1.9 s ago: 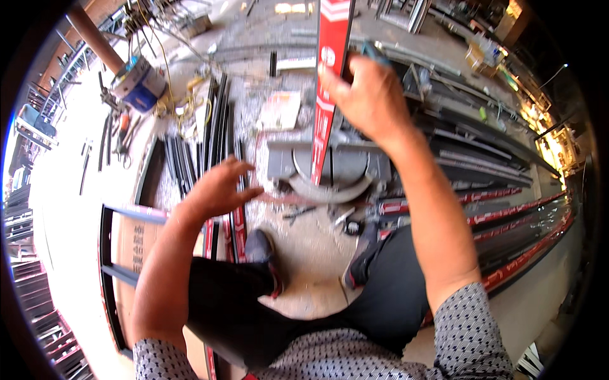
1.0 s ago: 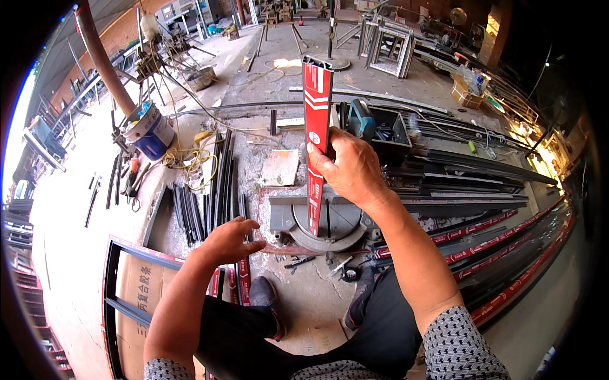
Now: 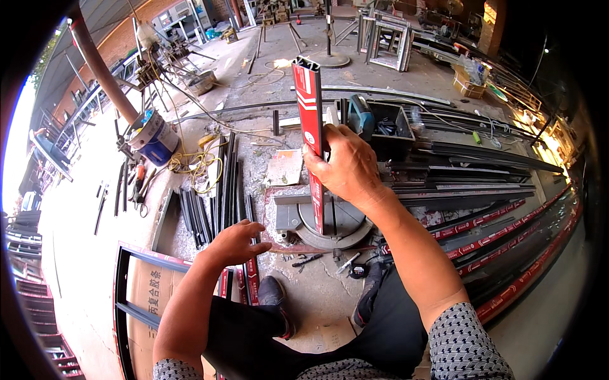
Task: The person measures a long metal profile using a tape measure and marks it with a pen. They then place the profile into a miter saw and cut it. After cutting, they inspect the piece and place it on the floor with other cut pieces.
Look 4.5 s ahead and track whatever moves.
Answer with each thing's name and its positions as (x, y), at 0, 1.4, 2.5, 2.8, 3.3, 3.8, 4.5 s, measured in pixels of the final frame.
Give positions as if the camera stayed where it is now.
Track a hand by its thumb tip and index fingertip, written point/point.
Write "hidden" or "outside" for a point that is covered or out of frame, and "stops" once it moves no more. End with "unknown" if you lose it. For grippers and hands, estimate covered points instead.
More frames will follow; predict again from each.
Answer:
long dark metal profile with red film: (313, 157) (332, 169) (328, 166) (322, 172) (315, 177) (312, 179) (312, 181)
right hand: (312, 150)/(319, 139) (327, 128)/(338, 125) (320, 162)/(327, 148) (316, 170)/(325, 165) (313, 182)/(317, 170) (312, 186)/(312, 169) (309, 188)/(312, 171)

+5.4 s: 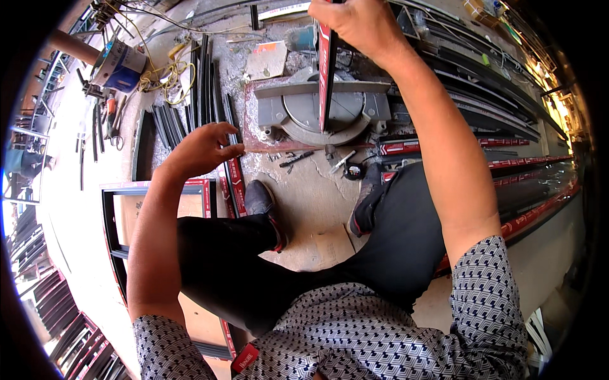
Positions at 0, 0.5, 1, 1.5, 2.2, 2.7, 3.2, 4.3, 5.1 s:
long dark metal profile with red film: (326, 43) (333, 48) (325, 52) (324, 52) (285, 52) (263, 100) (262, 104) (280, 123) (284, 143)
left hand: (242, 149)/(233, 133) (242, 149)/(231, 133) (242, 150)/(230, 136) (241, 151)/(230, 136) (259, 137)/(245, 100) (282, 159)/(277, 112) (282, 158)/(281, 126) (290, 165)/(290, 139) (268, 130)/(265, 106)
right hand: outside (321, 3)/outside (318, 2)/outside (317, 2)/outside (267, 55)/(280, 33) (245, 112)/(243, 86) (249, 119)/(245, 94) (261, 130)/(259, 116) (283, 91)/(281, 79)

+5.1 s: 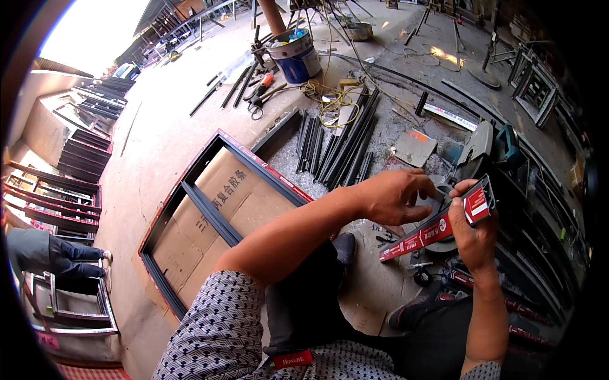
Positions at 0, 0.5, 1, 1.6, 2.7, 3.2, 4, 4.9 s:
long dark metal profile with red film: (436, 231) (454, 221) (443, 225) (448, 228) (443, 236) (436, 242) (439, 248) (429, 253)
left hand: (427, 215)/(431, 198) (440, 305)/(471, 266) (438, 291)/(465, 256) (434, 254)/(437, 235) (430, 258)/(423, 237) (430, 262)/(418, 241) (420, 268)/(420, 248) (411, 274)/(410, 252)
right hand: (457, 201)/(459, 192) (476, 198)/(478, 183) (485, 196)/(483, 187) (479, 200)/(477, 196) (443, 221)/(447, 212) (458, 219)/(460, 206) (469, 212)/(466, 211) (462, 220)/(462, 217)

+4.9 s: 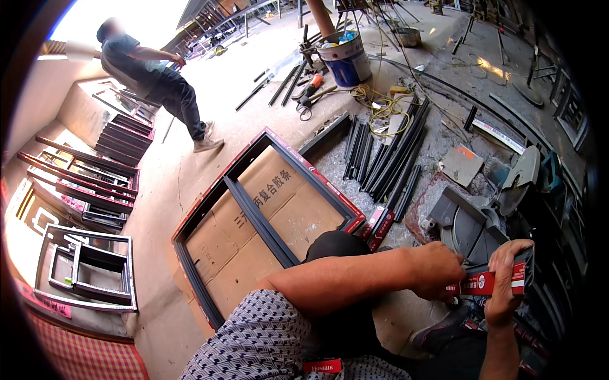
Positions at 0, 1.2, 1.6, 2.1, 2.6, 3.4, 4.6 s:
long dark metal profile with red film: (468, 284) (464, 258) (459, 256) (459, 255) (469, 255) (471, 258) (464, 249)
pair of shorter dark metal profiles with red film: (376, 231) (376, 231) (376, 231) (376, 231) (376, 231) (376, 231) (366, 240)
left hand: (446, 301)/(449, 278) (443, 274)/(444, 250) (450, 275)/(456, 235) (460, 277)/(455, 239) (445, 235)/(435, 191) (362, 273)/(353, 266) (354, 276)/(348, 273)
right hand: (506, 256)/(506, 253) (464, 242)/(467, 238) (445, 253)/(448, 248) (434, 261)/(435, 257) (442, 255)/(442, 256) (444, 264)/(445, 268) (431, 270)/(432, 273)

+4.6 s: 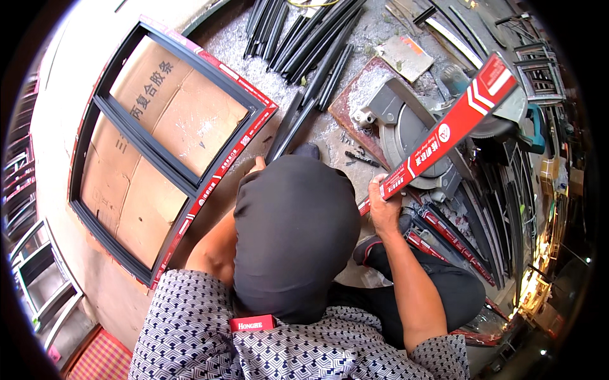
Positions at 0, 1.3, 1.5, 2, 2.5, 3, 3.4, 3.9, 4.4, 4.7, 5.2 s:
long dark metal profile with red film: (419, 161) (508, 153) (532, 174) (506, 177) (498, 166) (486, 192) (454, 198) (451, 180) (441, 196) (442, 219) (159, 129)
pair of shorter dark metal profiles with red film: (284, 138) (450, 54) (540, 175) (540, 259) (532, 226) (517, 201) (488, 174) (448, 149) (486, 95) hidden hidden
left hand: (271, 179)/(263, 175) (311, 80)/(298, 49) (426, 127)/(410, 88) (450, 196)/(453, 163) (417, 192)/(435, 154) (441, 231)/(439, 170) (404, 203)/(413, 169) (398, 174)/(407, 154) (380, 191)/(395, 165) (343, 220)/(358, 180) (92, 224)/(93, 203)
right hand: (375, 181)/(375, 183) (480, 149)/(463, 154) (525, 165)/(499, 168) (525, 169)/(495, 149) (508, 148)/(486, 140) (502, 159)/(491, 153) (488, 193)/(483, 163) (493, 188)/(461, 169) (464, 196)/(446, 178) (462, 209)/(424, 188) (418, 308)/(413, 287)

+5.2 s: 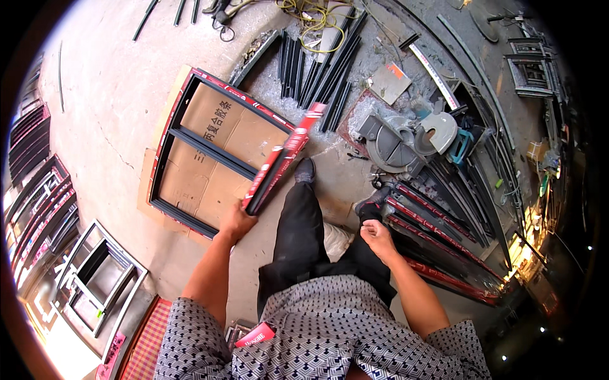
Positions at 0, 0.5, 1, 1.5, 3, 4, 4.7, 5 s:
long dark metal profile with red film: (273, 178) (226, 229) (222, 219) (226, 229) (89, 91) (71, 75) (62, 41) hidden
pair of shorter dark metal profiles with red film: (259, 184) (222, 234) (218, 229) (227, 246) (84, 106) (71, 84) (57, 51) hidden
left hand: (254, 217)/(245, 208) (237, 249)/(232, 251) (235, 247)/(230, 250) (248, 261)/(243, 264) (91, 103)/(90, 109) (76, 78)/(78, 83) (57, 51)/(57, 55) unknown
right hand: (360, 228)/(363, 223) (369, 233)/(373, 226) (393, 212)/(392, 209) (418, 225)/(416, 227) outside outside outside unknown

